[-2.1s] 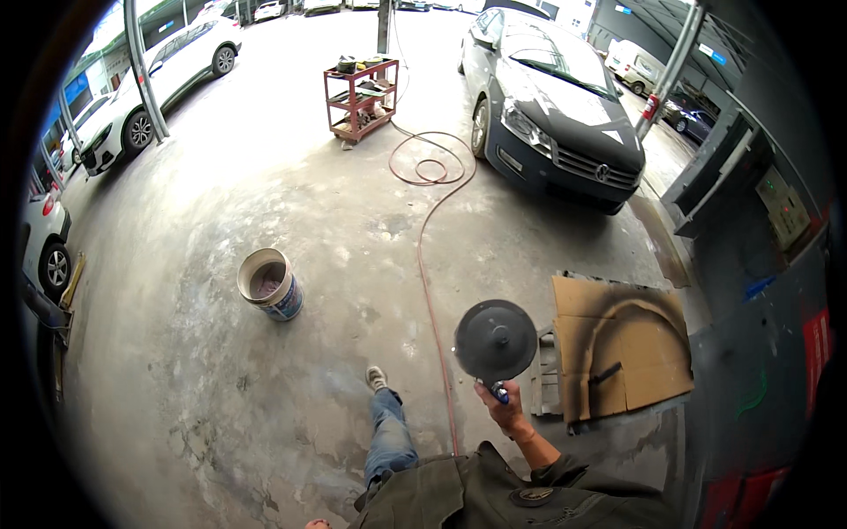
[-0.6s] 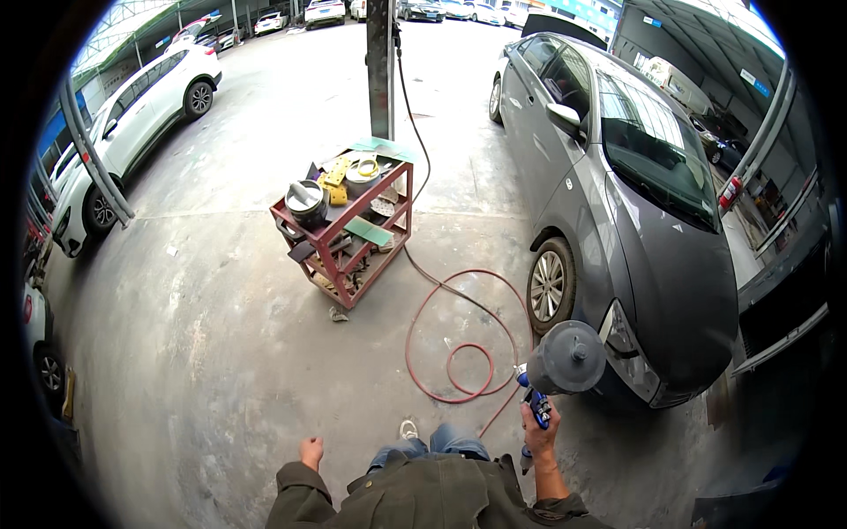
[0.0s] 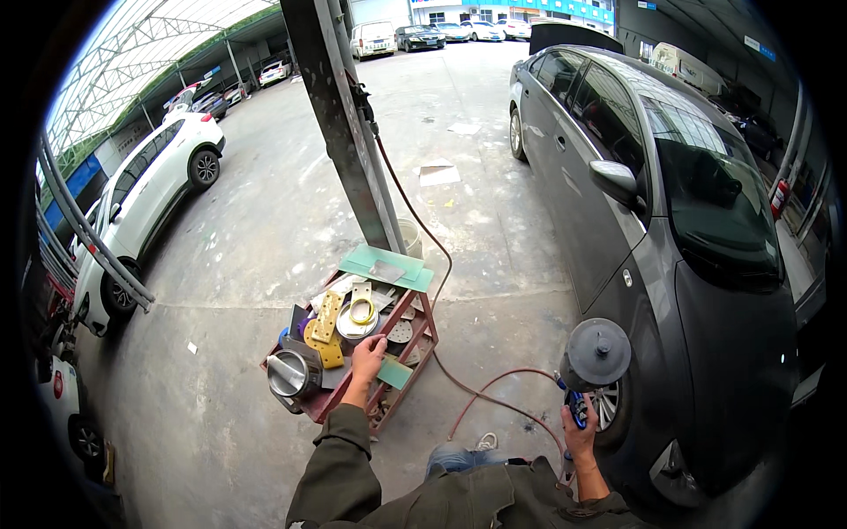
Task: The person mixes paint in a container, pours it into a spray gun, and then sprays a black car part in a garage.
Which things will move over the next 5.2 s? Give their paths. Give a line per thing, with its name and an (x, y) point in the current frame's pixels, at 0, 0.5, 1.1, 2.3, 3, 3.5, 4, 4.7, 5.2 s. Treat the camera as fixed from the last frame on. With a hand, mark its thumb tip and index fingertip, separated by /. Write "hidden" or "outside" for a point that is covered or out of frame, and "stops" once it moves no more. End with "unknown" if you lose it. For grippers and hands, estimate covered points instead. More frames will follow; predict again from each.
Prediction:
blue spray gun with gray cup: (590, 368) (579, 246) (544, 178) (468, 106) (453, 101) (447, 103) (448, 99) (476, 107) (473, 108)
red air hose: (443, 368) (443, 368) (412, 222) (487, 268) (477, 264) (468, 265) (479, 258) (395, 197) (431, 222)
black air blow gun with red nozzle: (361, 101) (361, 101) (363, 102) (488, 111) (475, 101) (472, 93) (450, 104) (367, 85) (401, 123)
left hand: (386, 340)/(386, 338) (382, 168)/(373, 169) (362, 145)/(362, 144) (487, 196)/(471, 193) (477, 184)/(474, 189) (472, 182)/(467, 190) (456, 157)/(450, 163) (355, 120)/(358, 124) (402, 162)/(402, 170)
right hand: (566, 413)/(575, 401) (558, 280)/(566, 270) (536, 198)/(539, 192) (471, 125)/(470, 118) (455, 122)/(450, 119) (452, 125)/(448, 115) (456, 116)/(452, 127) (483, 124)/(483, 132) (481, 126)/(486, 139)

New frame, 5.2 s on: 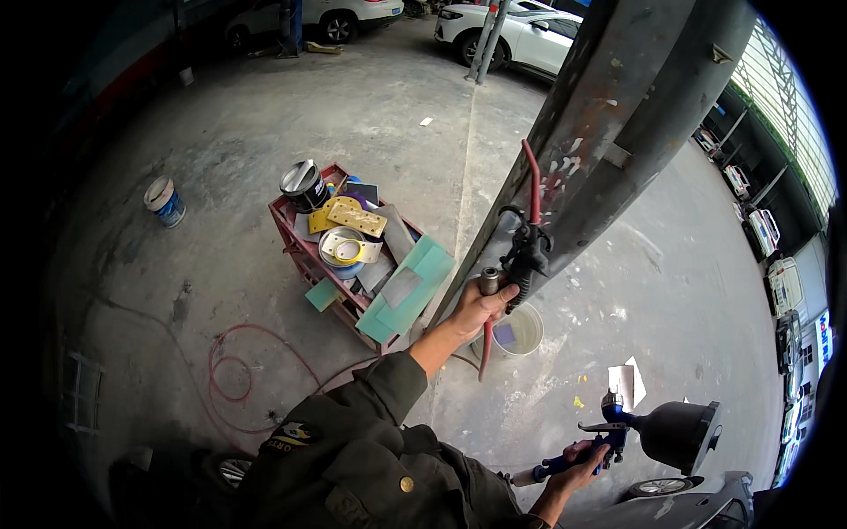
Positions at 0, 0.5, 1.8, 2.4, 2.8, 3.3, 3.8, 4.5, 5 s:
blue spray gun with gray cup: (651, 430) (588, 405) (229, 206) (141, 176) (77, 170) hidden hidden (40, 196) (44, 200)
red air hose: (486, 354) (409, 404) (192, 417) (131, 399) (124, 321) (93, 296) (67, 286) (71, 283) (65, 273)
black air blow gun with red nozzle: (528, 247) (402, 279) hidden hidden hidden hidden hidden hidden hidden
left hand: (514, 288)/(505, 290) (403, 296)/(393, 301) unknown
right hand: (611, 446)/(584, 452) (546, 433)/(528, 443) (221, 253)/(225, 260) (137, 211)/(140, 215) (78, 195)/(79, 199) unknown

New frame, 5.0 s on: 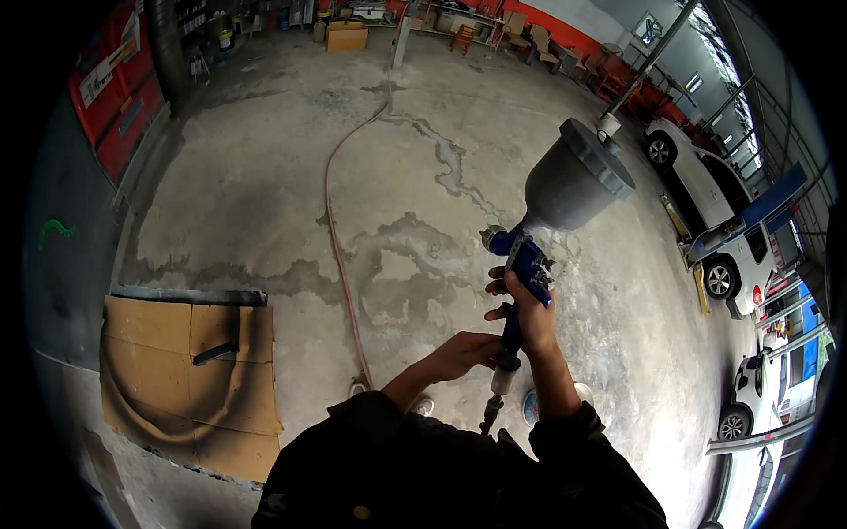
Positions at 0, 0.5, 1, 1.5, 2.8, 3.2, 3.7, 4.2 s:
blue spray gun with gray cup: (543, 214) (537, 217) (539, 228) (532, 240) (527, 239) (530, 247) (527, 228) (525, 230)
left hand: (498, 345)/(510, 347) (504, 345)/(510, 343) (520, 362)/(510, 344) (508, 367)/(502, 349) (495, 362)/(496, 337) (505, 365)/(503, 340) (489, 342)/(497, 346) (489, 344)/(496, 345)
right hand: (508, 274)/(500, 266) (510, 272)/(504, 264) (520, 286)/(528, 274) (544, 293)/(555, 295) (545, 296)/(549, 307) (505, 296)/(511, 272) (503, 272)/(490, 273) (502, 274)/(490, 275)

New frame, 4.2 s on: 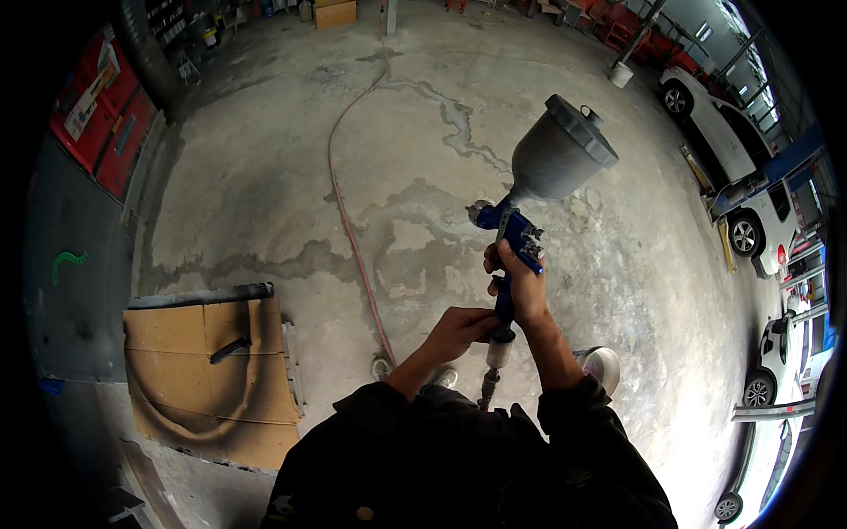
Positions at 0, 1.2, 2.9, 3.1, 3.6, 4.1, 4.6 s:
blue spray gun with gray cup: (524, 189) (521, 193) (515, 185) (515, 186) (514, 191) (515, 206) (453, 188)
left hand: (494, 320)/(503, 320) (517, 331)/(502, 321) (501, 321)/(503, 311) (486, 319)/(498, 314) (476, 270)/(475, 259) (527, 267)/(528, 252) (326, 306)/(324, 302)
right hand: (500, 243)/(488, 244) (533, 249)/(542, 252) (491, 241)/(484, 239) (491, 243)/(484, 242) (492, 248)/(482, 241) (494, 272)/(486, 268) (444, 249)/(435, 237)

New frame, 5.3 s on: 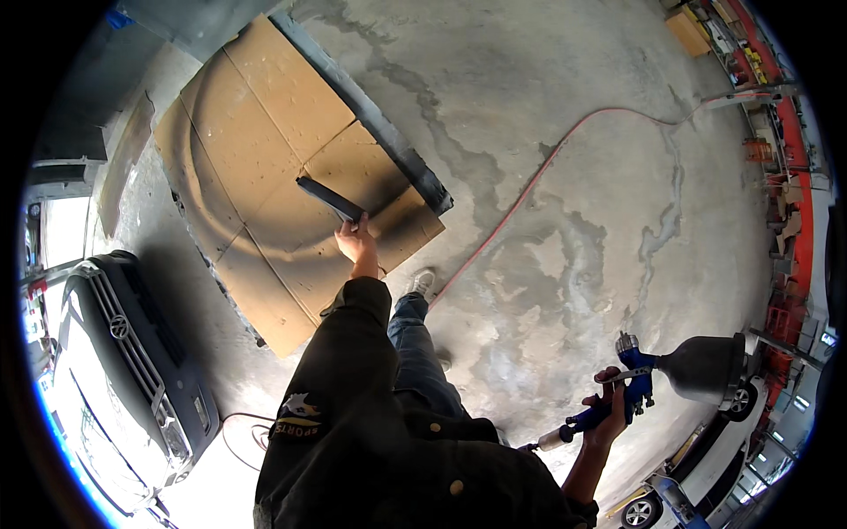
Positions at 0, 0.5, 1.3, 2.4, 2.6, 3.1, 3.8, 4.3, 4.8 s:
blue spray gun with gray cup: (666, 365) (667, 428) (615, 440) (616, 459) (617, 458) (575, 465) (588, 460) (607, 441) (638, 446)
black car door handle: (331, 200) (619, 266) (665, 373) (643, 401) (639, 413) (623, 334) (661, 368) (665, 369) (657, 349)
left hand: (364, 214)/(356, 218) (549, 272)/(552, 261) (657, 328)/(647, 329) (613, 361)/(613, 364) (613, 368)/(612, 370) (612, 313)/(606, 314) (636, 328)/(637, 329) (637, 324)/(639, 329) (640, 309)/(638, 308)
right hand: (622, 385)/(617, 368) (629, 445)/(621, 426) (600, 429)/(598, 415) (614, 432)/(614, 428) (616, 429)/(618, 429) (569, 445)/(563, 435) (582, 440)/(577, 429) (599, 426)/(598, 419) (627, 429)/(624, 422)

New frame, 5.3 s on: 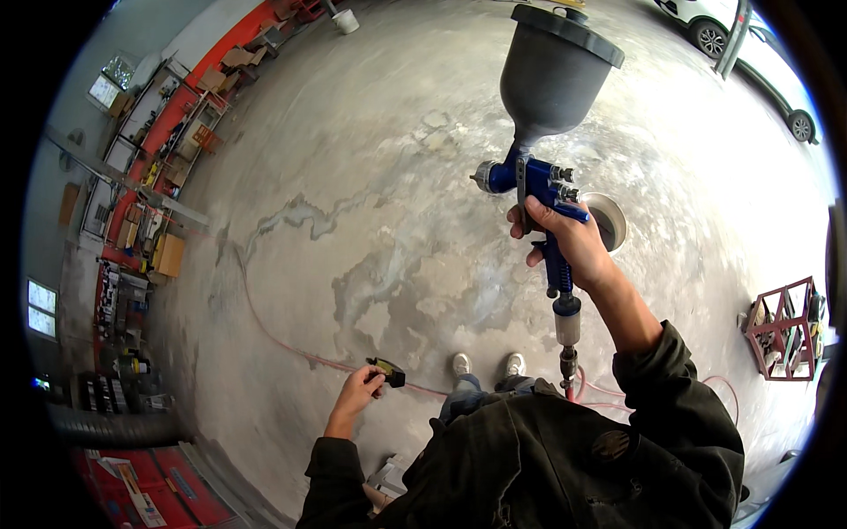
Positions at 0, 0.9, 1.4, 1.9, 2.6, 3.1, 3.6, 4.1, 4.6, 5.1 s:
blue spray gun with gray cup: (531, 135) (668, 238) (769, 301) (788, 258) (811, 200) (810, 182) (808, 179) (808, 185) (810, 183) (802, 175)
red air hose: (602, 391) (602, 391) (718, 352) (789, 327) (801, 213) (802, 196) stops
black car door handle: (386, 372) (466, 211) (643, 186) (691, 167) (759, 143) (768, 140) (764, 135) (760, 129) (755, 120) (754, 123)
left hand: (381, 375)/(384, 373) (443, 196)/(444, 208) (644, 186)/(632, 178) (681, 152)/(681, 150) (746, 118)/(753, 119) (757, 116)/(766, 118) (754, 111)/(762, 113) (750, 103)/(756, 105) (747, 98)/(750, 97) (744, 100)/(750, 101)
right hand: (528, 197)/(517, 207) (635, 269)/(622, 270) (751, 314)/(739, 312) (779, 265)/(771, 265) (807, 203)/(799, 203) (811, 189)/(803, 186) (809, 184)/(801, 182) (807, 190)/(800, 190) (812, 187)/(803, 186) (802, 179)/(795, 179)

